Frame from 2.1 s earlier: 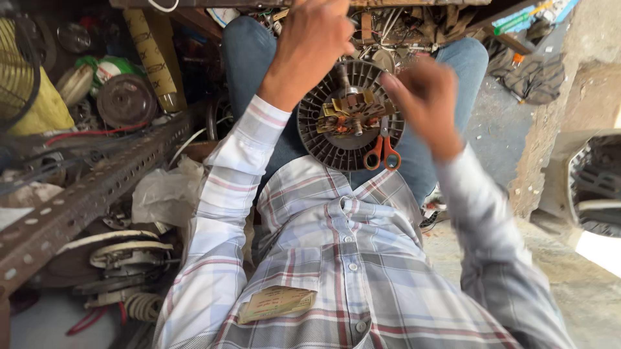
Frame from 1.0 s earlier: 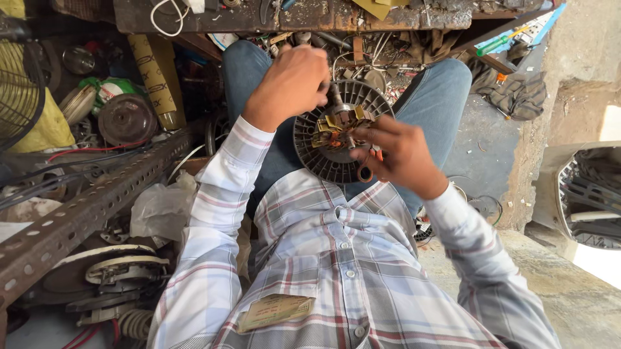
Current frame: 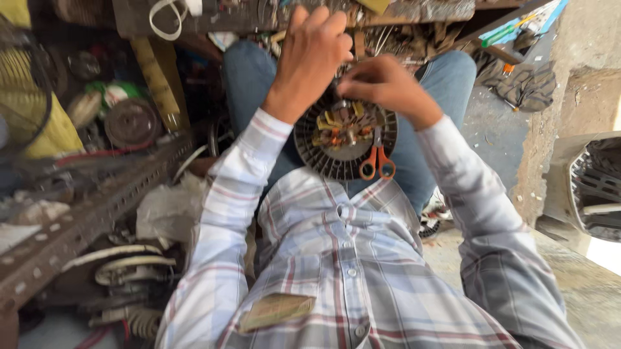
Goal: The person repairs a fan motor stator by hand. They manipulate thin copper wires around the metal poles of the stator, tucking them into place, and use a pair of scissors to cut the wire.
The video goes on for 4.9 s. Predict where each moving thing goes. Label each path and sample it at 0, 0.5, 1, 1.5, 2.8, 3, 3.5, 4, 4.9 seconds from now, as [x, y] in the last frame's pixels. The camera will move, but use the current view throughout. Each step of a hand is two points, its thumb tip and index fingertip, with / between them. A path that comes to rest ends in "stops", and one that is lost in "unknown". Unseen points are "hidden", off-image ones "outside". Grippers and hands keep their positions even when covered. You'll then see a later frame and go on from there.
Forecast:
fan motor stator with shaft: [346, 125] [345, 118] [347, 115] [341, 112] [341, 128] [341, 130] [341, 132] [342, 130] [361, 136]
thin copper wire: hidden [278, 115] hidden hidden hidden hidden hidden [262, 98] hidden
left hand: [347, 47]/[336, 48] [346, 178]/[339, 176] [335, 99]/[322, 94] [330, 68]/[319, 66] [320, 104]/[308, 107] [316, 103]/[308, 103] [335, 65]/[331, 71] [336, 180]/[332, 183] [360, 117]/[353, 125]
right hand: [346, 93]/[348, 87] [366, 89]/[365, 84] [353, 155]/[346, 121] [350, 151]/[350, 131] [345, 157]/[341, 133] [343, 160]/[340, 134] [347, 108]/[346, 100] [361, 129]/[360, 119] [353, 109]/[349, 104]

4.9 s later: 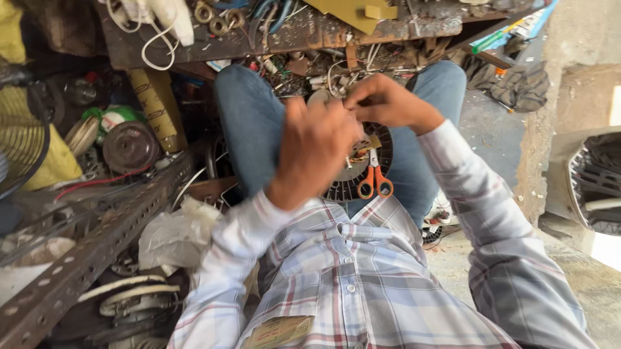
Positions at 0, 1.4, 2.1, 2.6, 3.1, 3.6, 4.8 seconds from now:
fan motor stator with shaft: [357, 147] [338, 141] [339, 141] [339, 141] [339, 144] [339, 145] [340, 140]
thin copper wire: hidden [278, 149] [272, 143] [268, 139] hidden hidden [275, 129]
left hand: [354, 130]/[348, 138] [351, 199]/[348, 182] [352, 169]/[349, 149] [337, 195]/[329, 193] [324, 104]/[310, 103] [323, 82]/[311, 85] [356, 191]/[354, 181]
right hand: [347, 120]/[343, 115] [355, 112]/[352, 108] [347, 123]/[341, 116] [356, 156]/[344, 144] [347, 180]/[340, 152] [346, 175]/[343, 155] [350, 114]/[342, 112]

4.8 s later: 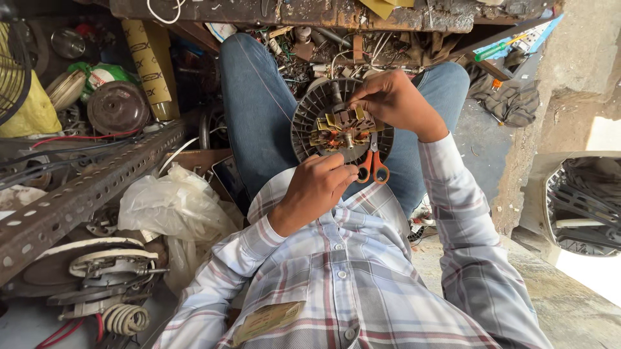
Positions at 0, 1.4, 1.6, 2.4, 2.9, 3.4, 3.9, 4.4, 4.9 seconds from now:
fan motor stator with shaft: [345, 127] [329, 119] [326, 108] [352, 124] [343, 116] [344, 122] [341, 124] stops
thin copper wire: [279, 107] hidden hidden [279, 57] [258, 88] hidden hidden hidden hidden
left hand: [356, 181]/[355, 171] [320, 72]/[312, 76] [320, 67]/[312, 72] [350, 98]/[340, 99] [337, 165]/[333, 160] [344, 72]/[331, 69] [350, 170]/[344, 164] [330, 96]/[321, 99] [335, 101]/[322, 95]
right hand: [359, 102]/[352, 99] [352, 120]/[341, 104] [351, 97]/[339, 98] [345, 100]/[343, 96] [354, 142]/[349, 127] [363, 118]/[377, 130] [361, 103]/[355, 101] [343, 168]/[343, 145] [346, 139]/[349, 131]

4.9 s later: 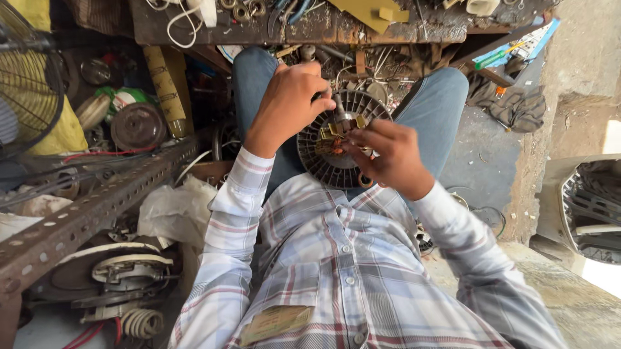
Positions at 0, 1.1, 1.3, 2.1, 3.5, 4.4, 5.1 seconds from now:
fan motor stator with shaft: [345, 132] [342, 135] [344, 132] [359, 134] [340, 135] [344, 133] [360, 127]
left hand: [336, 106]/[322, 101] [352, 184]/[348, 178] [336, 160]/[326, 163] [360, 109]/[354, 113] [354, 70]/[338, 66] [330, 120]/[317, 120] [357, 137]/[352, 140]
right hand: [349, 144]/[351, 135] [366, 113]/[362, 108] [355, 160]/[347, 140] [351, 107]/[343, 102] [345, 98]/[349, 93] [350, 162]/[345, 139] [356, 109]/[349, 104]

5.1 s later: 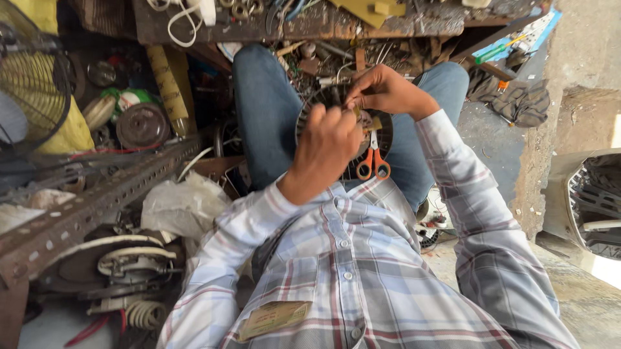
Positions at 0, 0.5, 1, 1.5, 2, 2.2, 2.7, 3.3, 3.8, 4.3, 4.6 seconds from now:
fan motor stator with shaft: [359, 123] [341, 128] [338, 129] [342, 131] [330, 126] [334, 123] [336, 118] [350, 128] [334, 129] [339, 131] [353, 132]
left hand: [354, 131]/[350, 135] [326, 124]/[316, 129] [319, 98]/[310, 91] [349, 67]/[340, 69] [336, 178]/[330, 168] [324, 129]/[313, 134] [334, 81]/[325, 79] [354, 142]/[345, 138] [323, 126]/[312, 131] [344, 78]/[336, 79] [357, 122]/[348, 124]
right hand: [354, 105]/[347, 101] [345, 158]/[339, 135] [342, 160]/[338, 135] [340, 101]/[340, 96] [350, 129]/[340, 117] [343, 152]/[338, 129] [352, 118]/[361, 112] [346, 112]/[340, 108] [341, 155]/[337, 132] [349, 99]/[355, 99] [350, 107]/[344, 103]

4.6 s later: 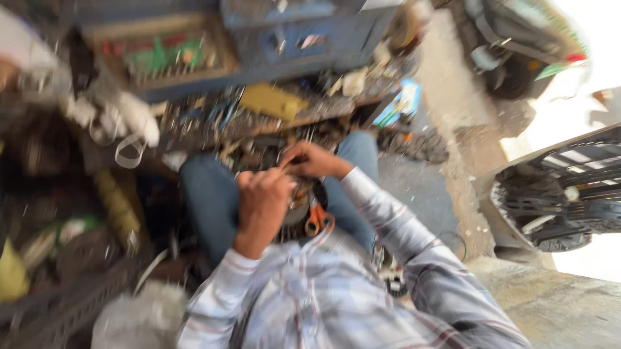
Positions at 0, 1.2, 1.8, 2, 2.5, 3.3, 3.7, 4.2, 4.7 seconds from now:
fan motor stator with shaft: [296, 195] [274, 193] [273, 187] [271, 183] [267, 178] [263, 184] [274, 191] [276, 200] [272, 201]
left hand: [294, 184]/[287, 188] [271, 143]/[263, 142] [276, 224]/[269, 224] [260, 191]/[252, 196] [257, 146]/[246, 145] [272, 210]/[271, 204] [264, 216]/[259, 218] [266, 189]/[256, 188] [263, 186]/[255, 186]
right hand: [288, 175]/[282, 172] [275, 163]/[279, 160] [287, 205]/[279, 191] [283, 210]/[275, 188] [285, 171]/[292, 170] [273, 168]/[265, 164] [284, 208]/[282, 196] [285, 211]/[281, 201] [287, 213]/[280, 203]

